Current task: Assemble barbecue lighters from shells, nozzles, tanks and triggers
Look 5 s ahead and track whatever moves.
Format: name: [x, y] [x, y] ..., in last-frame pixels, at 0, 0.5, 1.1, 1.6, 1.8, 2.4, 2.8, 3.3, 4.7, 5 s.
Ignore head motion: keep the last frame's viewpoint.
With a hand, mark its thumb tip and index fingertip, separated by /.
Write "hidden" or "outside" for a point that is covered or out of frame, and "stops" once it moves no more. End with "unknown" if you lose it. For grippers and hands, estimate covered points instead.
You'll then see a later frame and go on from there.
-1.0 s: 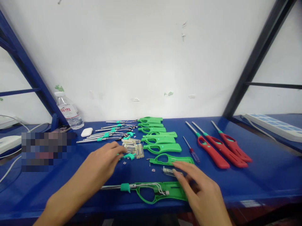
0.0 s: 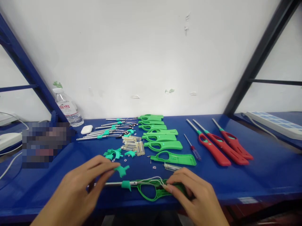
teal trigger: [122, 170] [151, 190] [156, 190] [158, 191] [158, 191] [157, 187] [158, 188] [158, 188] [157, 191] [156, 192]
metal nozzle with teal collar and wires: [125, 184] [125, 184] [115, 184] [118, 183] [118, 182] [120, 179] [119, 179] [123, 177] [125, 174] [125, 174]
left hand: [116, 170]/[122, 169] [137, 186]/[149, 184] [144, 186]/[154, 186] [143, 183]/[155, 186] [144, 184]/[155, 186] [143, 182]/[154, 180] [143, 184]/[155, 181] [142, 185]/[154, 183] [140, 187]/[154, 188] [140, 190]/[154, 187]
right hand: [166, 184]/[167, 187] [167, 185]/[167, 188] [167, 189]/[168, 191] [167, 190]/[167, 193] [167, 190]/[167, 193] [167, 188]/[167, 190] [168, 187]/[168, 189] [167, 187]/[168, 189] [166, 194]/[168, 198] [168, 196]/[166, 198]

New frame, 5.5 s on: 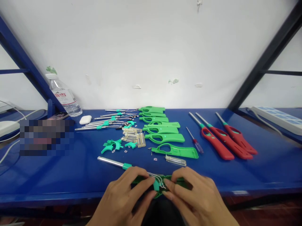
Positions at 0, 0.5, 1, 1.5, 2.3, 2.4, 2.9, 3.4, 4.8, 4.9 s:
clear fuel tank: [176, 161] [176, 161] [176, 161] [176, 161] [175, 161] [174, 161] [171, 161] [166, 149] [158, 153] [158, 154]
metal nozzle with teal collar and wires: [124, 166] [127, 169] [127, 175] [127, 172] [97, 171] stops
small metal valve lever: [155, 159] [155, 159] [155, 159] [155, 159] [155, 159] [155, 159] [150, 152] [143, 144] [146, 154] [146, 154]
left hand: [148, 188]/[156, 182] [124, 170]/[137, 168] [129, 175]/[138, 176] [128, 173]/[140, 180] [142, 158]/[148, 161] [147, 157]/[153, 160] [152, 157]/[154, 161] [140, 147]/[143, 149] [146, 150]/[146, 158] [147, 150]/[142, 160]
right hand: [170, 188]/[166, 190] [169, 188]/[171, 194] [170, 186]/[170, 191] [169, 186]/[170, 191] [179, 162]/[176, 164] [176, 159]/[174, 158] [171, 159]/[171, 161] [161, 152]/[159, 145] [152, 154]/[155, 156] [153, 154]/[157, 158]

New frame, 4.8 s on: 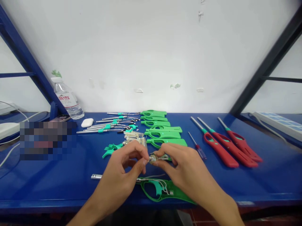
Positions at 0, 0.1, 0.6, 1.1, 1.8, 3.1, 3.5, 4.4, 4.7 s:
clear fuel tank: [160, 159] [161, 159] [152, 161] [171, 150] [171, 147] [170, 168] [173, 165] [176, 160] [175, 160]
metal nozzle with teal collar and wires: [98, 177] [98, 177] [98, 177] [98, 177] [98, 177] [127, 176] [99, 177] [106, 177] [106, 177]
small metal valve lever: [149, 160] [150, 160] [147, 161] [161, 148] [163, 146] [164, 169] [166, 167] [165, 161] [164, 161]
left hand: [149, 156]/[149, 164] [150, 156]/[145, 167] [144, 157]/[129, 174] [130, 147]/[121, 162] [141, 153]/[147, 145] [133, 180]/[138, 179] [153, 168]/[160, 171] [158, 161]/[166, 162] [158, 162]/[167, 163]
right hand: [154, 160]/[158, 162] [156, 160]/[159, 164] [160, 156]/[159, 166] [167, 150]/[165, 149] [166, 153]/[165, 154] [164, 174]/[166, 176] [162, 166]/[161, 170] [169, 159]/[166, 164] [168, 159]/[165, 163]

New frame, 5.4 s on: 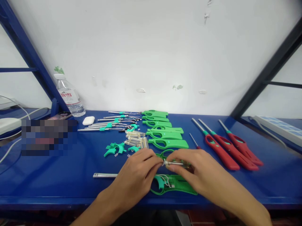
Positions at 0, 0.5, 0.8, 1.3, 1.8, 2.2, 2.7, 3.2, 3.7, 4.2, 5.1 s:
clear fuel tank: [176, 163] [176, 162] [175, 162] [175, 162] [177, 162] [176, 162] [176, 162] [178, 167] [180, 169] [177, 174] [182, 173]
metal nozzle with teal collar and wires: [109, 176] [109, 175] [109, 175] [109, 175] [110, 175] [110, 175] [110, 175] [102, 174] [108, 174] [111, 175] [115, 175]
small metal valve lever: [164, 163] [164, 163] [163, 163] [163, 163] [165, 163] [163, 163] [164, 162] [166, 166] [167, 167] [163, 173] [171, 174]
left hand: [159, 163]/[165, 168] [159, 160]/[163, 164] [159, 160]/[163, 166] [158, 160]/[163, 165] [160, 162]/[165, 165] [157, 159]/[161, 165] [158, 159]/[161, 164] [152, 169]/[159, 174] [148, 175]/[158, 184] [146, 181]/[159, 186] [159, 185]/[163, 184]
right hand: [167, 163]/[165, 166] [170, 164]/[168, 163] [168, 164]/[165, 162] [168, 164]/[163, 165] [170, 164]/[166, 164] [168, 164]/[163, 164] [168, 162]/[164, 163] [170, 168]/[169, 168] [172, 171]/[172, 172] [169, 176]/[171, 178] [176, 176]/[174, 175]

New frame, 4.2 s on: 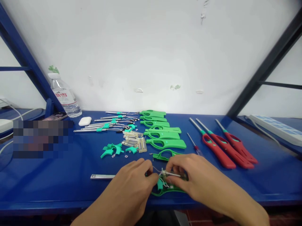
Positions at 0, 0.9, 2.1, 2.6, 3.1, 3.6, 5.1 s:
clear fuel tank: [174, 174] [180, 173] [178, 180] [180, 179] stops
metal nozzle with teal collar and wires: [108, 176] [112, 177] [113, 177] [114, 177] [114, 177] [114, 177] [129, 177]
small metal valve lever: [161, 173] [169, 174] hidden hidden hidden hidden hidden
left hand: [144, 182]/[157, 187] [157, 186]/[160, 185] [153, 185]/[161, 184] [156, 184]/[164, 187] [147, 183]/[167, 188] [150, 182]/[166, 189] [139, 175]/[146, 174]
right hand: [166, 176]/[169, 179] [174, 176]/[172, 175] [184, 181]/[172, 185] [181, 180]/[171, 179] [183, 182]/[177, 182] [188, 162]/[178, 164] [185, 159]/[175, 156]

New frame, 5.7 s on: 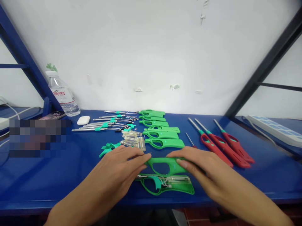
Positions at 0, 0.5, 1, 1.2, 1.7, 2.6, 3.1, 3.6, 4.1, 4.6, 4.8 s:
teal trigger: [157, 182] [157, 182] [157, 182] [157, 182] [157, 182] [162, 179] [177, 172] [180, 176] [175, 176] hidden hidden
green lighter shell half (base): [170, 185] [170, 185] [170, 185] [170, 185] [170, 185] [168, 187] [182, 182] [185, 188] [182, 187] [168, 167] [166, 170]
green lighter shell half (cover): [171, 166] [169, 179] [167, 182] [167, 182] [167, 182] [171, 178] [188, 171] [192, 175] [186, 175] [168, 161] [166, 163]
metal nozzle with teal collar and wires: [139, 176] hidden hidden hidden [90, 177] [97, 169] [146, 162] [150, 166] [96, 167] [88, 170] [89, 170]
left hand: [143, 162]/[153, 159] [136, 174]/[145, 177] [136, 177]/[143, 181] [136, 178]/[143, 183] [137, 176]/[141, 185] [139, 174]/[146, 176] [146, 165]/[152, 163] [149, 165]/[155, 167] [152, 171]/[162, 161] [144, 168]/[155, 158] [146, 174]/[159, 164]
right hand: [179, 166]/[167, 157] [170, 188]/[162, 176] [169, 193]/[161, 178] [171, 193]/[163, 178] [171, 188]/[166, 180] [174, 188]/[168, 180] [185, 178]/[178, 161] [187, 181]/[180, 162] [175, 169]/[170, 167] [173, 170]/[169, 169] [176, 160]/[175, 172]

